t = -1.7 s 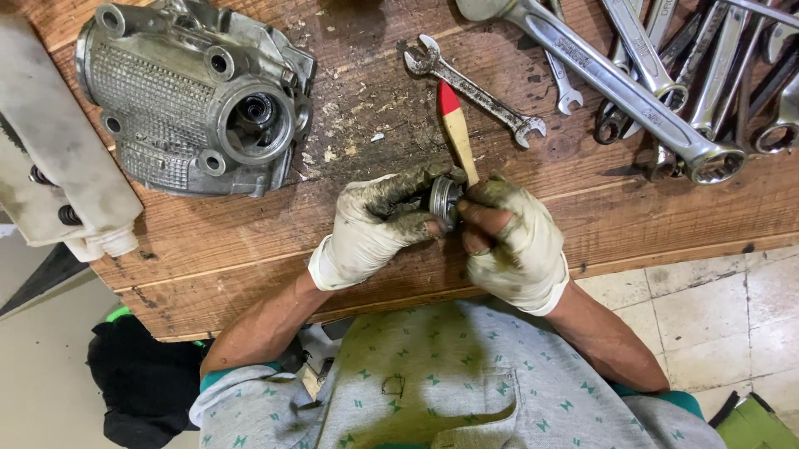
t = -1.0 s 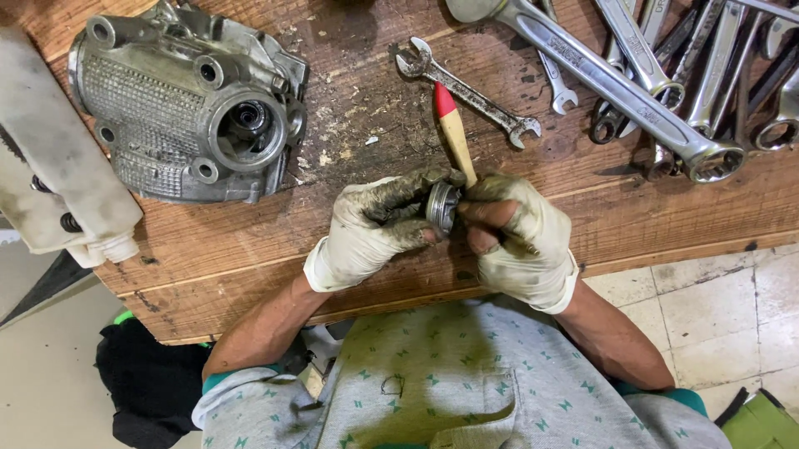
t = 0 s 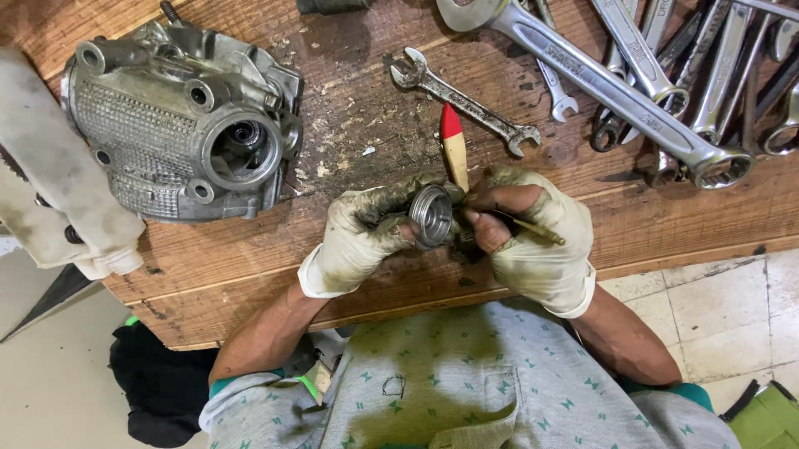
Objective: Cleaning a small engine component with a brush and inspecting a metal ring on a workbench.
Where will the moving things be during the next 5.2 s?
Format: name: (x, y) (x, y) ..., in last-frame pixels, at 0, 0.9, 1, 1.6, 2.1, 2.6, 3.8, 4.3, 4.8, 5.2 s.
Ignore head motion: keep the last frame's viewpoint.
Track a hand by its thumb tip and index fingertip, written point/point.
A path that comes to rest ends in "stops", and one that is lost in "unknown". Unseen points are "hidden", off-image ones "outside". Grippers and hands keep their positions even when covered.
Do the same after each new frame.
thin wire pick with brass handle: (514, 222) (508, 228) (508, 228) (486, 244) (489, 233) hidden hidden hidden hidden hidden
left hand: (424, 227)/(421, 187) (436, 246)/(428, 158) (433, 244)/(425, 162) (433, 239)/(433, 178) (429, 241)/(434, 188) (420, 244)/(432, 194) (420, 245)/(434, 193) (414, 241)/(431, 188) (423, 241)/(435, 191) (425, 243)/(439, 191)
right hand: (473, 213)/(482, 201) (477, 211)/(480, 203) (478, 209)/(478, 202) (456, 218)/(456, 207) (458, 218)/(460, 210) (455, 228)/(455, 222) (436, 233)/(428, 224) (452, 241)/(430, 230) (440, 246)/(434, 232) (437, 241)/(430, 229)

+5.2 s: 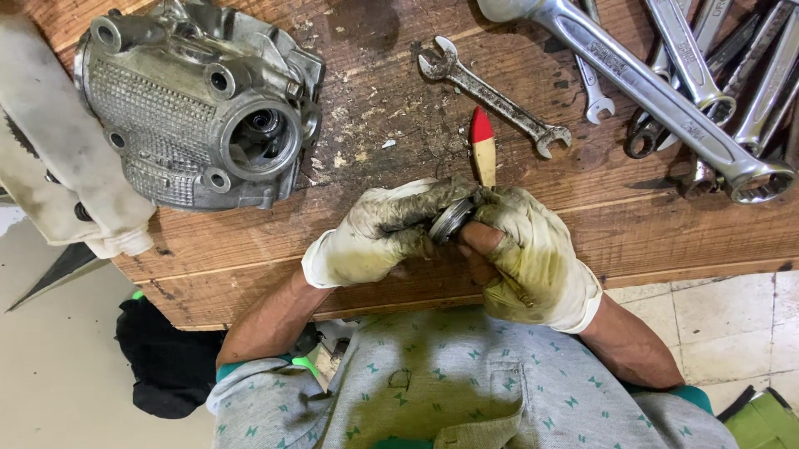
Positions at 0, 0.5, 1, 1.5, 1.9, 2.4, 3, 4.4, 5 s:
left hand: (446, 243)/(463, 190) (447, 241)/(457, 194) (445, 245)/(461, 196) (450, 246)/(459, 198) (444, 246)/(460, 199) (458, 248)/(462, 203) (451, 249)/(461, 197) (458, 254)/(468, 195) (464, 240)/(464, 180)
right hand: (456, 240)/(450, 227) (449, 240)/(453, 224) (462, 238)/(456, 222) (472, 242)/(468, 230) (465, 241)/(460, 227) (465, 237)/(458, 223) (461, 229)/(450, 224) (477, 227)/(481, 216) (481, 224)/(475, 210)

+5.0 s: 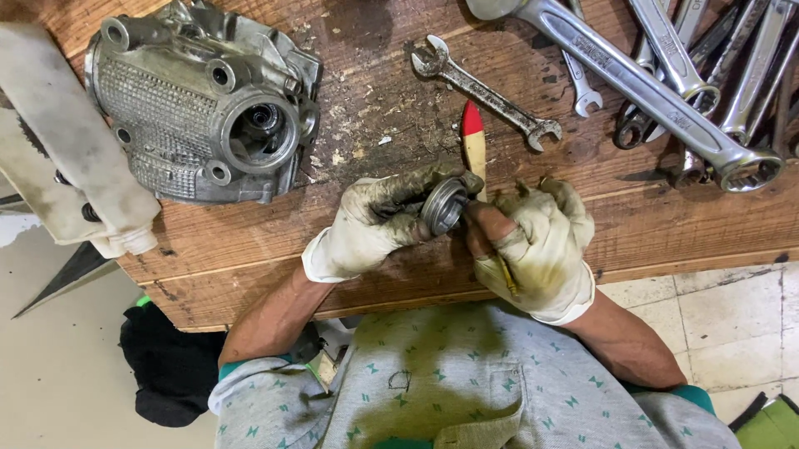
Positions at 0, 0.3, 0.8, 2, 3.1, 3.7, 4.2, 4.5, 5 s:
thin wire pick with brass handle: (498, 258) (502, 256) (517, 238) (505, 235) (512, 249) (513, 244) (495, 250) (490, 244) (506, 242)
left hand: (458, 231)/(458, 173) (457, 229)/(453, 174) (458, 226)/(459, 170) (452, 232)/(452, 180) (445, 241)/(440, 181) (467, 238)/(459, 163) (460, 237)/(454, 171) (461, 233)/(454, 175) (460, 239)/(456, 181)
right hand: (477, 218)/(470, 204) (482, 231)/(477, 216) (475, 216)/(479, 215) (476, 208)/(478, 206) (459, 234)/(466, 230) (487, 216)/(484, 213) (473, 222)/(477, 207) (466, 220)/(470, 219) (484, 217)/(472, 215)

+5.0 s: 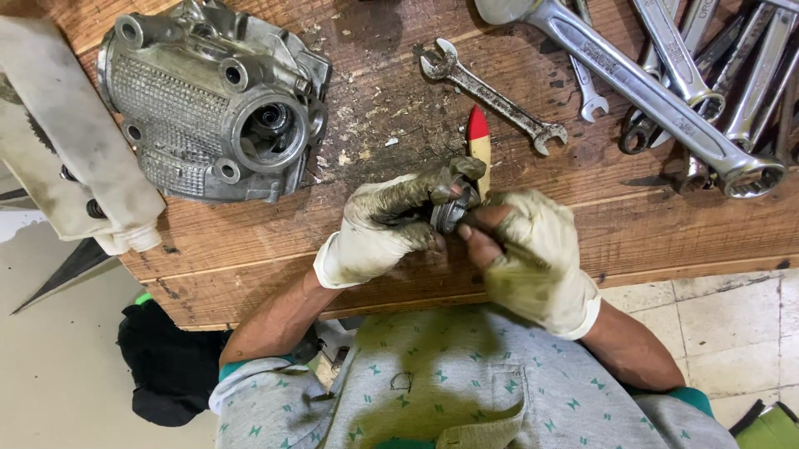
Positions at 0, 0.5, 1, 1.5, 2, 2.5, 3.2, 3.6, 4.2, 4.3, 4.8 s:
round threaded metal cap: (453, 208) (453, 206) (441, 200) (432, 193) (415, 185) (427, 197) (445, 198) stops
thin wire pick with brass handle: (509, 244) (529, 246) (554, 230) (548, 220) (559, 215) (542, 219) (495, 233) (501, 231) (510, 227) (503, 223) (499, 229)
left hand: (464, 240)/(460, 183) (461, 240)/(460, 168) (449, 226)/(459, 162) (402, 216)/(421, 142) (386, 208)/(405, 121) (435, 248)/(436, 162) (458, 229)/(457, 169) (453, 235)/(461, 177) (457, 233)/(463, 177) (458, 234)/(466, 177) (453, 225)/(459, 168)
right hand: (487, 219)/(475, 217) (482, 225)/(486, 220) (499, 214)/(518, 194) (509, 209)/(529, 194) (517, 188)/(525, 183) (508, 194)/(526, 182) (485, 211)/(475, 196) (489, 200)/(485, 192) (474, 216)/(474, 212) (485, 204)/(485, 201) (485, 211)/(487, 205)

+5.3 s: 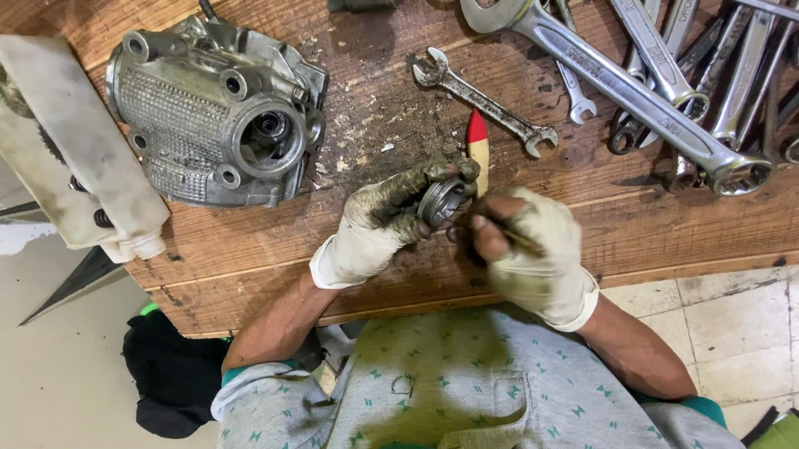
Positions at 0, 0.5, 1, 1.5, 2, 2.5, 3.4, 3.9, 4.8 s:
round threaded metal cap: (442, 202) (428, 195) (429, 198) (436, 204) (429, 193) (433, 201) (425, 193) (419, 177) (403, 179)
thin wire pick with brass handle: (511, 232) (569, 224) (564, 219) (559, 214) (553, 208) (533, 175) (547, 177) (554, 178) (501, 179)
wooden paintbrush with red-tipped handle: (481, 185) (481, 185) (481, 185) (481, 185) (481, 185) (481, 185) (481, 185) (481, 185) (462, 204)
left hand: (443, 225)/(447, 167) (409, 200)/(438, 156) (399, 208)/(443, 167) (414, 215)/(445, 174) (406, 204)/(448, 161) (395, 216)/(450, 162) (413, 221)/(429, 159) (389, 188)/(432, 160) (422, 177)/(414, 145)
right hand: (480, 215)/(479, 213) (535, 199)/(538, 197) (470, 213)/(463, 198) (458, 233)/(451, 214) (537, 191)/(545, 184) (517, 186)/(531, 178) (475, 193)/(476, 170) (546, 208)/(569, 220) (474, 217)/(486, 189)

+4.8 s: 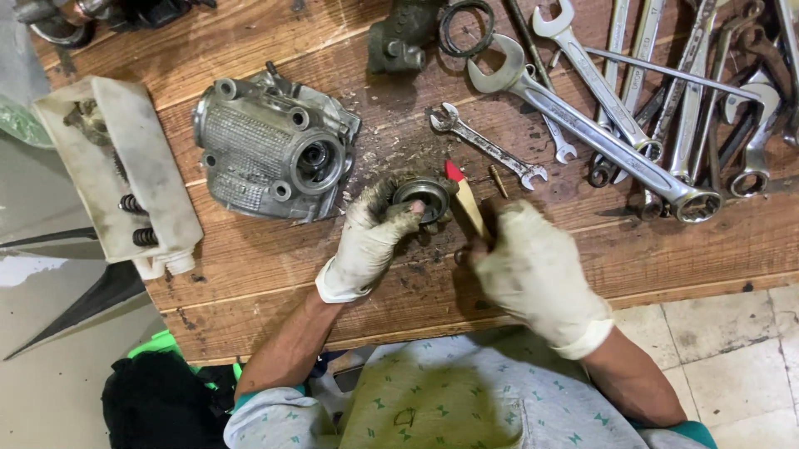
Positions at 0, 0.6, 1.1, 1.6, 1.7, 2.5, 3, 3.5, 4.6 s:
round threaded metal cap: (421, 203) (430, 214) (434, 220) (441, 219) (432, 204) (442, 163) (447, 171) (457, 190) (451, 198)
wooden paintbrush with red-tipped handle: (474, 216) (475, 206) (589, 266) (645, 356) hidden hidden (550, 224) (592, 195) (488, 253)
left hand: (437, 201)/(430, 177) (430, 209)/(433, 192) (438, 208)/(444, 192) (444, 206)/(453, 191) (439, 199)/(451, 173) (437, 164)/(437, 140) (436, 175)/(432, 132) (449, 188)/(450, 152) (478, 226)/(441, 144)
right hand: (480, 239)/(490, 215) (493, 208)/(509, 179) (555, 202)/(581, 202) (552, 192)/(565, 208) (543, 226)/(554, 237) (505, 182)/(527, 187) (499, 189)/(515, 189) (511, 156)/(532, 143) (516, 176)/(535, 171)

